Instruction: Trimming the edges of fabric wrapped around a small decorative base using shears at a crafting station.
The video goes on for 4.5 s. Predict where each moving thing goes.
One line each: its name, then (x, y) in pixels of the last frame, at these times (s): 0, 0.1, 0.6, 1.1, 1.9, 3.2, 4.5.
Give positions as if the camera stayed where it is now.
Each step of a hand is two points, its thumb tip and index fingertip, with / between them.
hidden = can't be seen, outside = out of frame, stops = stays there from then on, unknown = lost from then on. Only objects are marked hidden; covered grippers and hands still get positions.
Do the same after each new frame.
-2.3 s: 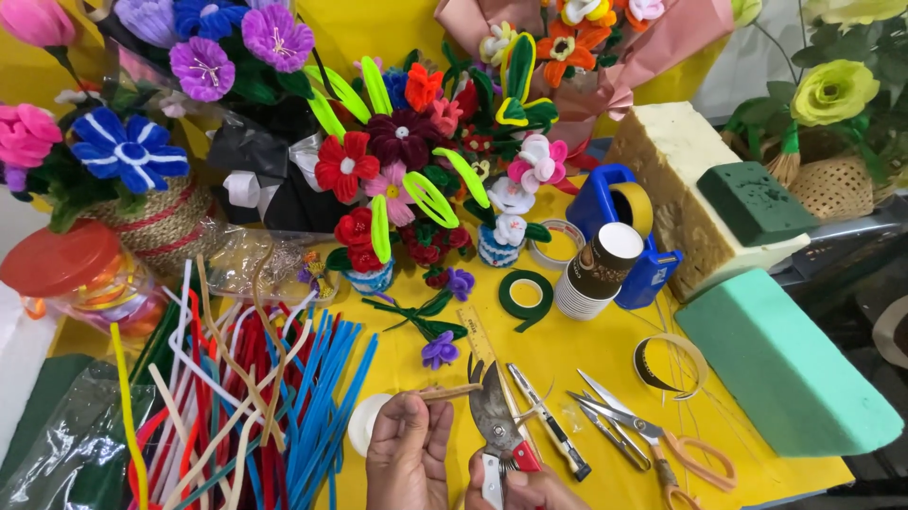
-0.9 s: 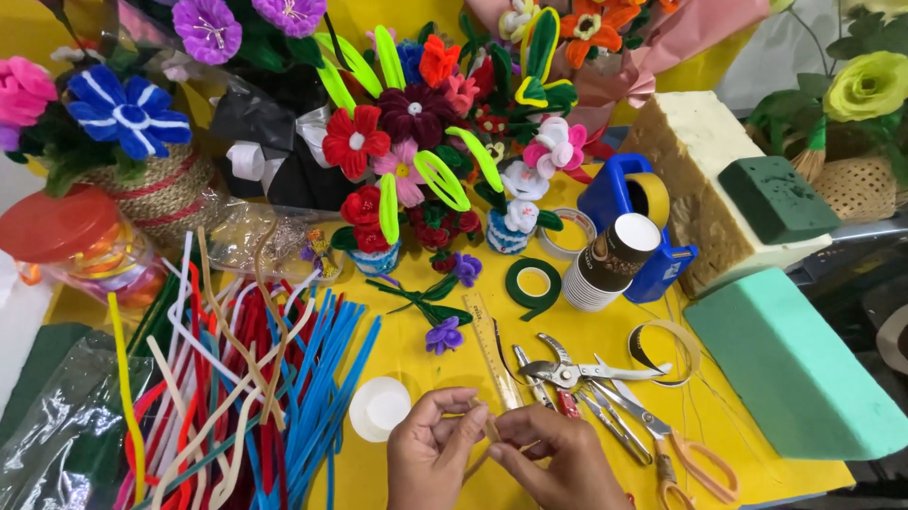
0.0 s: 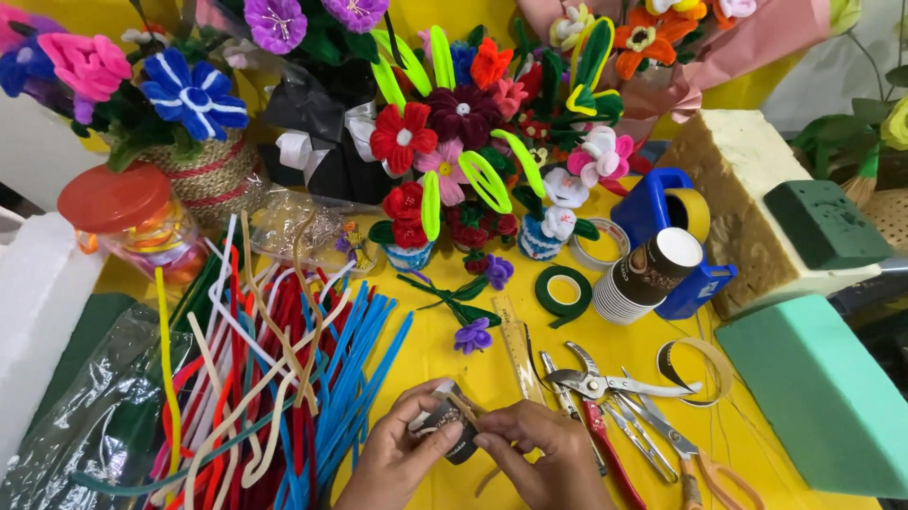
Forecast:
small dark paper cup: (447, 424) (448, 423) (443, 420) (450, 420) (450, 421) (458, 430) (457, 473)
short tan pipe cleaner piece: (461, 409) (462, 410) (450, 420) (459, 417) (456, 418) (460, 419) (478, 486)
left hand: (452, 419)/(454, 409) (456, 420)/(459, 408) (447, 402)/(454, 387) (464, 418)/(463, 389) (462, 412)/(469, 391) (466, 414)/(468, 406) (482, 489)/(492, 483)
right hand: (476, 439)/(476, 428) (473, 440)/(471, 427) (494, 441)/(485, 433) (474, 451)/(475, 447) (480, 451)/(478, 442) (487, 460)/(475, 449) (473, 465)/(478, 465)

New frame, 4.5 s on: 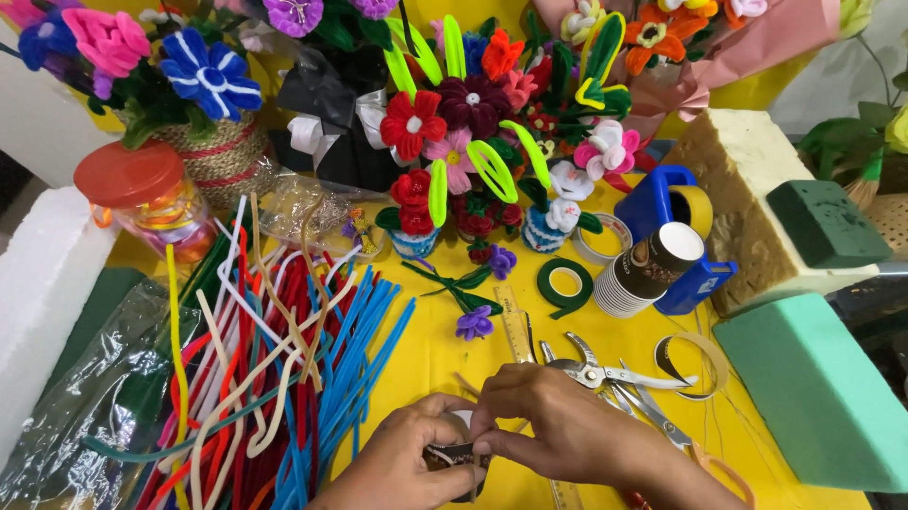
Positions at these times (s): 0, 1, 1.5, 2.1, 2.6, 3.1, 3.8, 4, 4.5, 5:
small dark paper cup: (455, 450) (458, 413) (459, 402) (451, 406) (418, 380) (419, 383) (426, 397) (425, 397) (425, 401) (434, 411)
short tan pipe cleaner piece: (475, 465) (467, 419) (447, 392) (444, 399) (415, 390) (417, 393) (426, 402) (425, 399) (425, 401) (451, 427)
short tan pipe cleaner piece: (468, 385) (468, 385) (468, 385) (468, 385) (468, 385) (474, 370) (412, 407) (405, 408) (408, 412) (450, 436)
left hand: (479, 468)/(489, 464) (467, 447)/(452, 368) (446, 418)/(446, 375) (448, 417)/(439, 364) (427, 402)/(398, 343) (426, 400)/(401, 340) (440, 416)/(430, 361) (439, 412)/(432, 361) (437, 415)/(423, 358) (464, 437)/(420, 367)
right hand: (472, 443)/(476, 444) (468, 387)/(472, 398) (457, 453)/(450, 359) (464, 439)/(457, 358) (504, 436)/(501, 433) (497, 399)/(496, 397) (450, 425)/(460, 427) (451, 428)/(460, 425) (467, 425)/(467, 423) (461, 428)/(460, 428)

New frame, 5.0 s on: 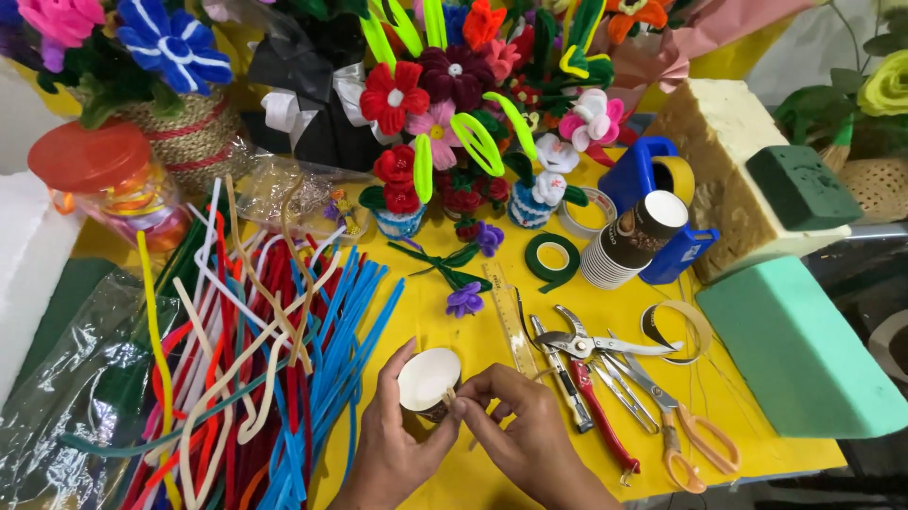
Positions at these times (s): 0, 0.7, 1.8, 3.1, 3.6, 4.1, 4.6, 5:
small dark paper cup: (430, 385) (442, 397) (458, 429) (448, 438) (446, 440) (444, 442) stops
short tan pipe cleaner piece: (448, 401) (471, 405) (473, 406) (471, 416) hidden hidden hidden hidden
short tan pipe cleaner piece: (454, 399) (479, 401) (478, 404) (476, 412) hidden hidden hidden hidden
left hand: (461, 410)/(414, 343) (453, 406)/(421, 355) (460, 421)/(472, 406) (467, 414)/(467, 416) stops
right hand: (458, 401)/(458, 401) (495, 407)/(482, 401) (479, 403)/(479, 408) (475, 406)/(476, 415) (468, 410)/(472, 415) (468, 414)/(468, 417) stops

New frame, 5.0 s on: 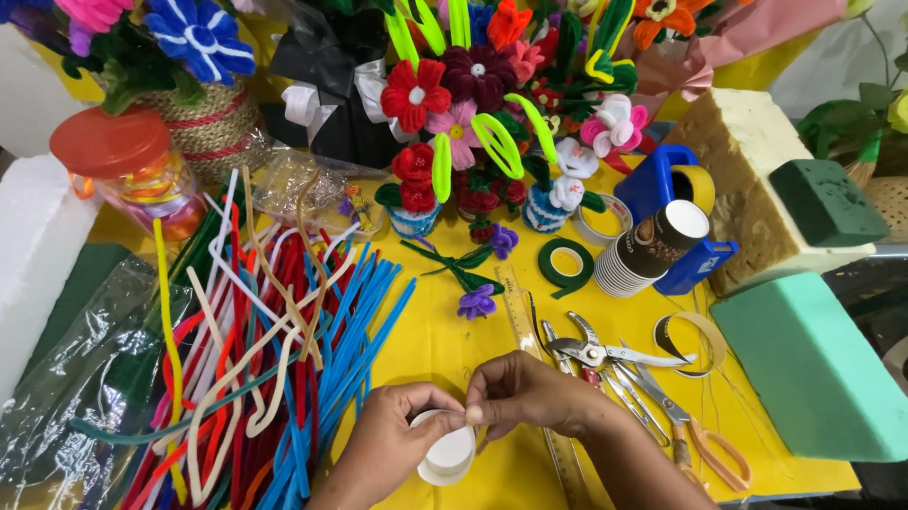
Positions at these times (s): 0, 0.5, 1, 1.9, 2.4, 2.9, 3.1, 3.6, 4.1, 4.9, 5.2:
small dark paper cup: (443, 446) (443, 456) (440, 437) (447, 387) (445, 396) (444, 396) (442, 387) (446, 383) (454, 386) (461, 375) (466, 366)
short tan pipe cleaner piece: hidden (473, 435) (475, 410) (448, 399) (452, 408) (455, 413) (453, 405) (459, 410) (457, 414) (465, 395) (467, 383)
short tan pipe cleaner piece: hidden (479, 430) (479, 405) (455, 396) (458, 403) (459, 406) (460, 397) (471, 399) (467, 407) (465, 389) (469, 378)
left hand: (467, 414)/(466, 420) (463, 422)/(462, 419) (456, 406)/(458, 374) (445, 405)/(435, 347) (450, 404)/(433, 348) (451, 402)/(427, 348) (447, 398)/(418, 351) (464, 408)/(437, 368) (470, 411)/(448, 366) (442, 383)/(446, 391) (447, 382)/(451, 384)
right hand: (470, 416)/(469, 414) (473, 416)/(471, 422) (477, 436)/(463, 400) (476, 400)/(478, 383) (480, 402)/(478, 396) (480, 403)/(485, 400) (494, 397)/(496, 397) (488, 403)/(486, 387) (483, 404)/(482, 408) (486, 393)/(481, 400) (489, 387)/(482, 391)

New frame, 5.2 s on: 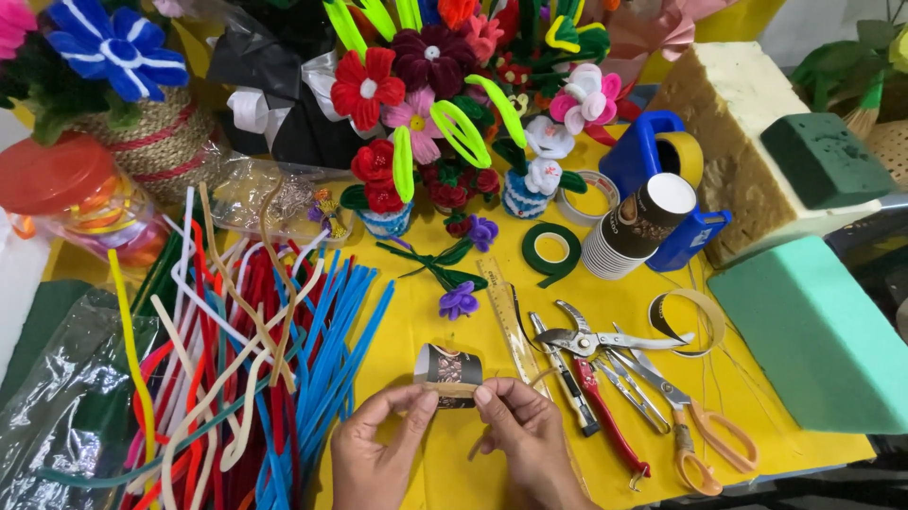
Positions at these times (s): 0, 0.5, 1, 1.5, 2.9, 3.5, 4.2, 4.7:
small dark paper cup: (448, 375) (419, 343) (427, 340) (425, 399) (424, 352) stops
short tan pipe cleaner piece: (451, 392) (422, 373) (414, 395) (407, 419) (416, 386) stops
short tan pipe cleaner piece: (453, 387) (427, 371) (420, 392) (412, 415) (420, 384) stops
longer tan pipe cleaner piece: (539, 378) (539, 378) (539, 378) (508, 411) (498, 414) (466, 428) (460, 434) (464, 439)
left hand: (428, 395)/(434, 395) (418, 372)/(420, 367) (433, 388)/(426, 360) (413, 417)/(411, 404) (484, 451)/(489, 426) (453, 434)/(442, 398) (451, 435)/(462, 419) (453, 430)/(463, 424)
right hand: (476, 394)/(470, 398) (494, 393)/(488, 388) (490, 399)/(486, 395) (566, 376)/(555, 365) (501, 407)/(506, 400) (479, 432)/(473, 423) (481, 443)/(463, 428) (482, 447)/(463, 437)

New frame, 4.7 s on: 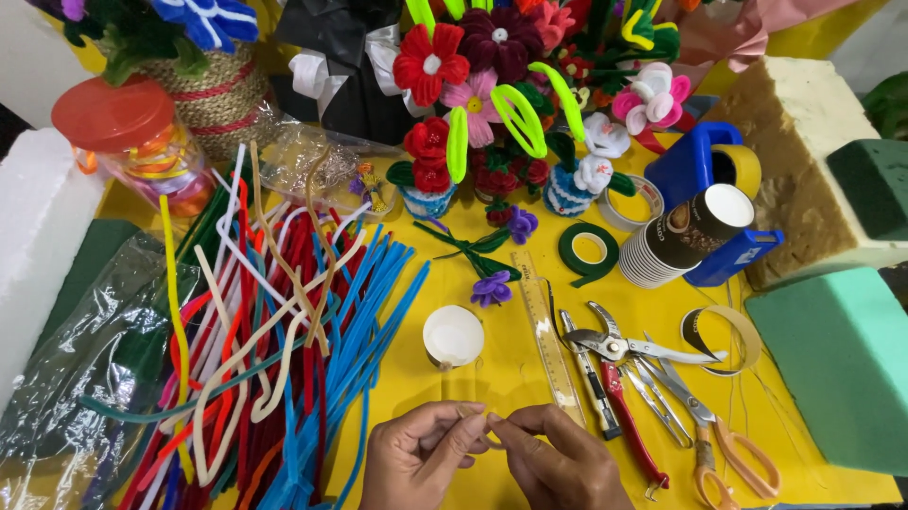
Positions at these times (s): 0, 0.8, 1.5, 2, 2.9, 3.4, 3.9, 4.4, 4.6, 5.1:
red and white pruning shears: (616, 348) (616, 348) (616, 348) (621, 352) (569, 398) (529, 420) (528, 415) stops
longer tan pipe cleaner piece: (490, 429) (476, 424) (449, 402) (448, 397) (447, 343) (468, 362) (475, 373) stops
left hand: (479, 419)/(486, 415) (465, 408)/(470, 408) (425, 387)/(429, 393) (426, 386)/(435, 388) (417, 340)/(432, 344) (440, 365)/(449, 359) (450, 377)/(456, 373) stops
right hand: (508, 440)/(490, 427) (487, 452)/(493, 416) (615, 423)/(633, 365) (650, 451)/(652, 340) (606, 455)/(509, 398) (563, 457)/(481, 413) (545, 459)/(471, 422) (541, 447)/(475, 424) (540, 446)/(481, 427) (541, 447)/(494, 434)

